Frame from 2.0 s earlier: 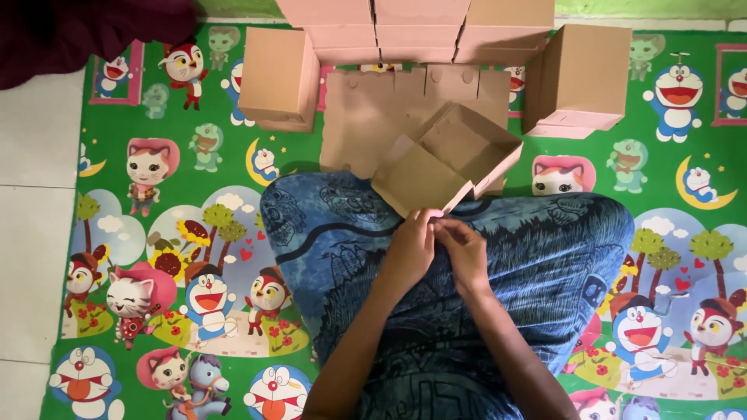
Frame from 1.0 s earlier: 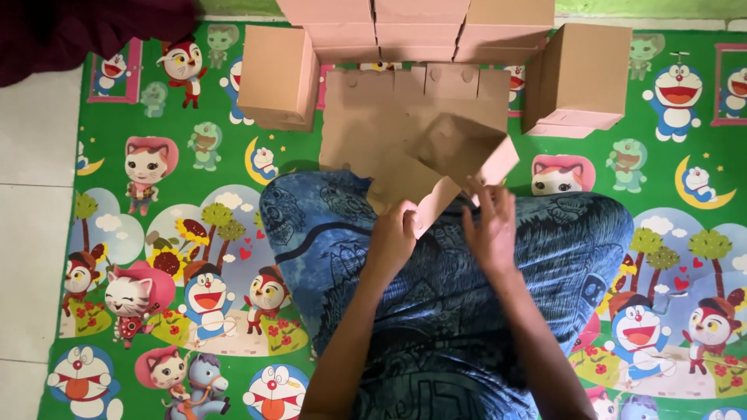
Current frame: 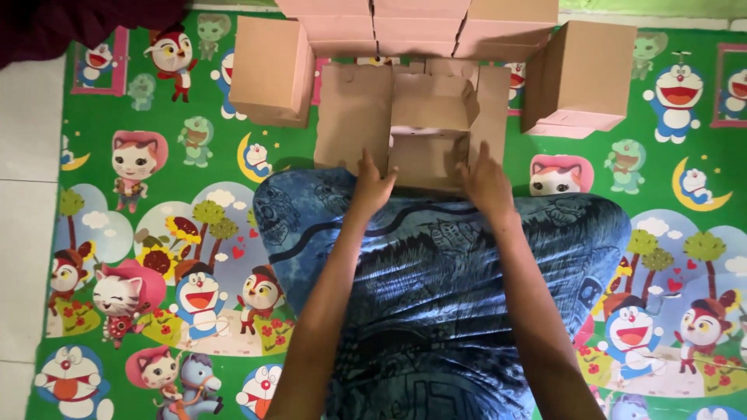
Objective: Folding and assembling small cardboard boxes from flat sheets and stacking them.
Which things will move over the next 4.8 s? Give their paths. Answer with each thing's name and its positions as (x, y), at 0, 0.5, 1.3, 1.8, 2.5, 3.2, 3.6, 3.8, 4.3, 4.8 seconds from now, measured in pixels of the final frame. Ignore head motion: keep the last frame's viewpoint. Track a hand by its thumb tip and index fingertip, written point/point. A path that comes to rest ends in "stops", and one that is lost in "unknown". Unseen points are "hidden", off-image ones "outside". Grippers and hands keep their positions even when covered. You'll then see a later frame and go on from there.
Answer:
small brown cardboard box with lid: (430, 134) (427, 129) (432, 121) (441, 122) (447, 110) (442, 114) (445, 120) (442, 121) (443, 121) outside
left hand: (393, 173)/(367, 151) (392, 147)/(388, 138) (421, 121)/(401, 92) (408, 88)/(388, 44) (409, 99)/(404, 57) (400, 105)/(400, 70) (389, 134)/(383, 108) (416, 132)/(395, 117) (421, 140)/(409, 123) (417, 193)/(405, 145)
right hand: (459, 165)/(477, 147) (462, 139)/(473, 147) (454, 101)/(458, 90) (480, 97)/(506, 44) (507, 112)/(511, 75) (499, 102)/(497, 92) (497, 152)/(496, 136) (481, 142)/(487, 125) (477, 136)/(485, 124) (618, 24)/(628, 13)

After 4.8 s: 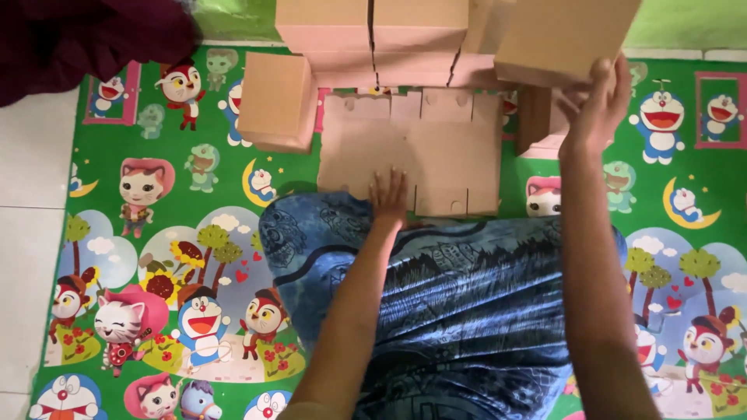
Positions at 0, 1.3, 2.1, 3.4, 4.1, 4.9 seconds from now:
small brown cardboard box with lid: (566, 41) (523, 13) stops
flat die-cut cardboard sheet: (411, 152) (410, 152) (390, 122) (393, 116) (403, 115) (398, 108)
left hand: (417, 218)/(404, 172) (397, 208)/(407, 167) (401, 210)/(409, 169) (431, 225)/(410, 172) stops
right hand: (604, 64)/(612, 52) (482, 163)/(501, 153) (444, 142)/(456, 113) (455, 158)/(506, 132) (460, 156)/(493, 129) (452, 163)/(459, 132)

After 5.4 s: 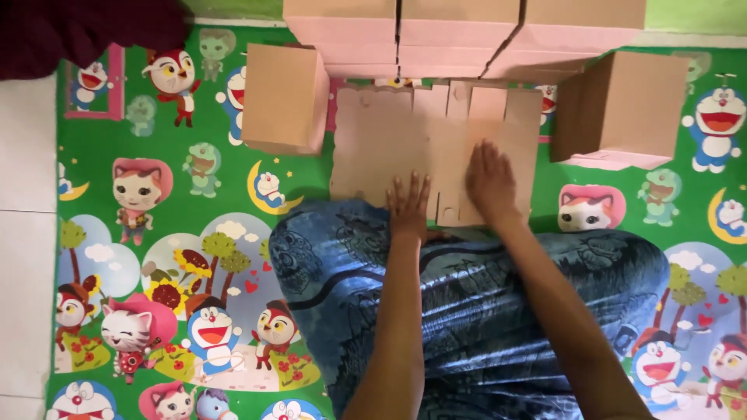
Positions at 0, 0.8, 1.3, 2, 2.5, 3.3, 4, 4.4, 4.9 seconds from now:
flat die-cut cardboard sheet: (430, 152) (432, 156) (427, 166) (429, 169) (407, 159) (417, 166) (428, 159) (420, 148) (419, 147)
left hand: (445, 236)/(428, 179) (434, 225)/(431, 181) (447, 243)/(425, 185) (439, 204)/(423, 173) (406, 188)/(395, 177) (423, 196)/(394, 163) (428, 181)/(399, 148) (390, 177)/(389, 151) (421, 154)/(396, 142)
right hand: (471, 171)/(476, 145) (464, 207)/(469, 179) (470, 205)/(489, 186) (460, 215)/(477, 180) (403, 236)/(411, 181) (425, 204)/(418, 162) (413, 146)/(417, 116) (436, 193)/(427, 165) (432, 234)/(418, 215)

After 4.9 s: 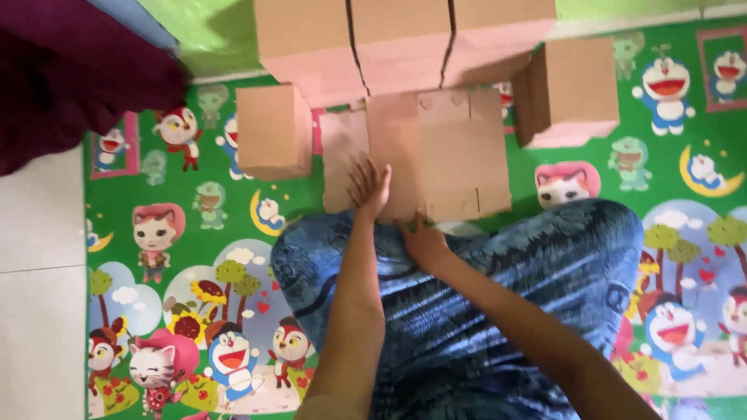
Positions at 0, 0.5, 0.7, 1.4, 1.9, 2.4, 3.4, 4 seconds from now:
flat die-cut cardboard sheet: (388, 157) (390, 159) (389, 162) (384, 159) (386, 172) (387, 185) (387, 178) (391, 175)
left hand: (390, 163)/(369, 157) (388, 168)/(371, 162) (386, 171)/(373, 163) (376, 167)/(366, 164) (384, 176)/(365, 166) (370, 186)/(382, 173) (356, 216)/(340, 193) (340, 165)/(328, 136)
right hand: (412, 233)/(398, 218) (395, 179)/(387, 156) (389, 163)/(380, 126) (380, 171)/(386, 144) (403, 246)/(388, 237) (445, 208)/(443, 189) (448, 204)/(434, 173) (449, 209)/(436, 168)

